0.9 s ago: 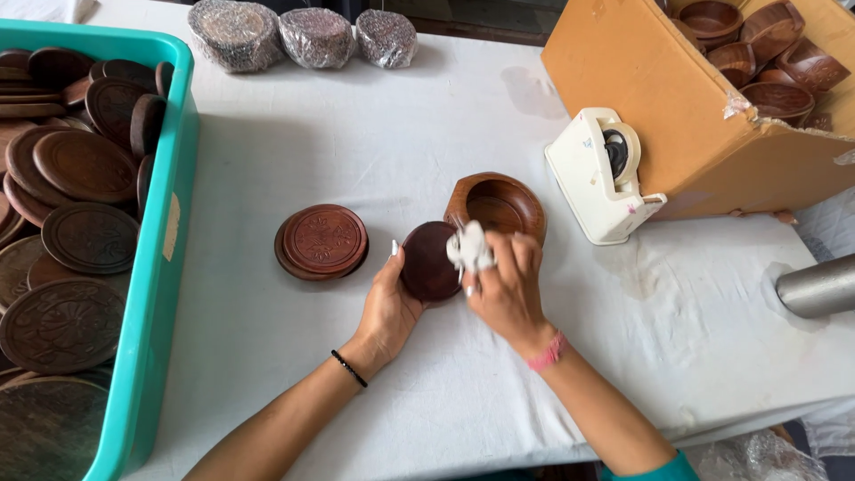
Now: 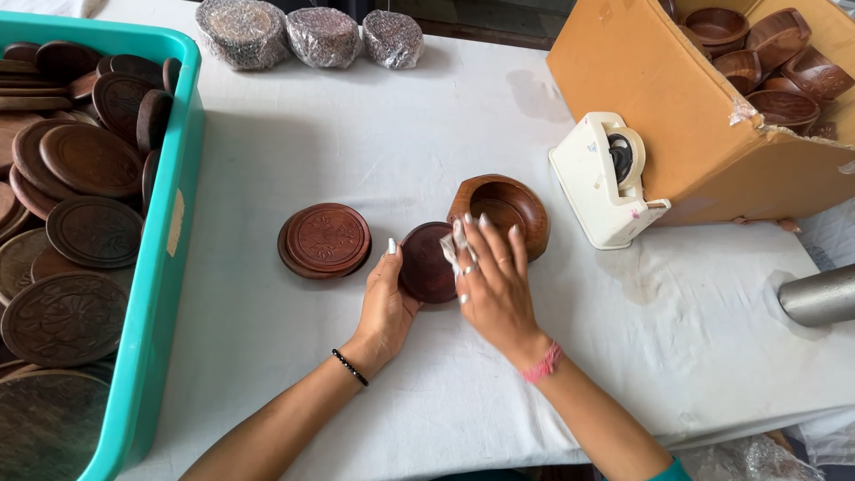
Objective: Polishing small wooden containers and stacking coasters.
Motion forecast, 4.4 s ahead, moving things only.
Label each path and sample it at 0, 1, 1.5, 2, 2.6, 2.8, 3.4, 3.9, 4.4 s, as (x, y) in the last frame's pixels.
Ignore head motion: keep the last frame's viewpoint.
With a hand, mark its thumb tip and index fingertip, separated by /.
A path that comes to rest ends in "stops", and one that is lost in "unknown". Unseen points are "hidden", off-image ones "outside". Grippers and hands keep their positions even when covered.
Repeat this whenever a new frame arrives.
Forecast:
dark reddish-brown round wooden coaster: (430, 262) (436, 255) (431, 256) (426, 271) (420, 262) (419, 271) (419, 279) stops
small white polishing cloth: (457, 247) (409, 280) (403, 263) (410, 255) (441, 298) (409, 308) (427, 252) (439, 255) (435, 247)
left hand: (393, 246)/(422, 241) (392, 247)/(415, 245) (388, 250)/(412, 248) (385, 253)/(407, 250) (376, 250)/(425, 245) (378, 249)/(431, 254) (384, 251)/(433, 252) (366, 242)/(430, 245) (362, 240)/(430, 244)
right hand: (455, 267)/(448, 237) (428, 298)/(420, 293) (423, 296)/(407, 273) (425, 290)/(411, 269) (437, 305)/(445, 281) (418, 329)/(409, 295) (434, 286)/(411, 257) (439, 281)/(429, 238) (441, 289)/(427, 249)

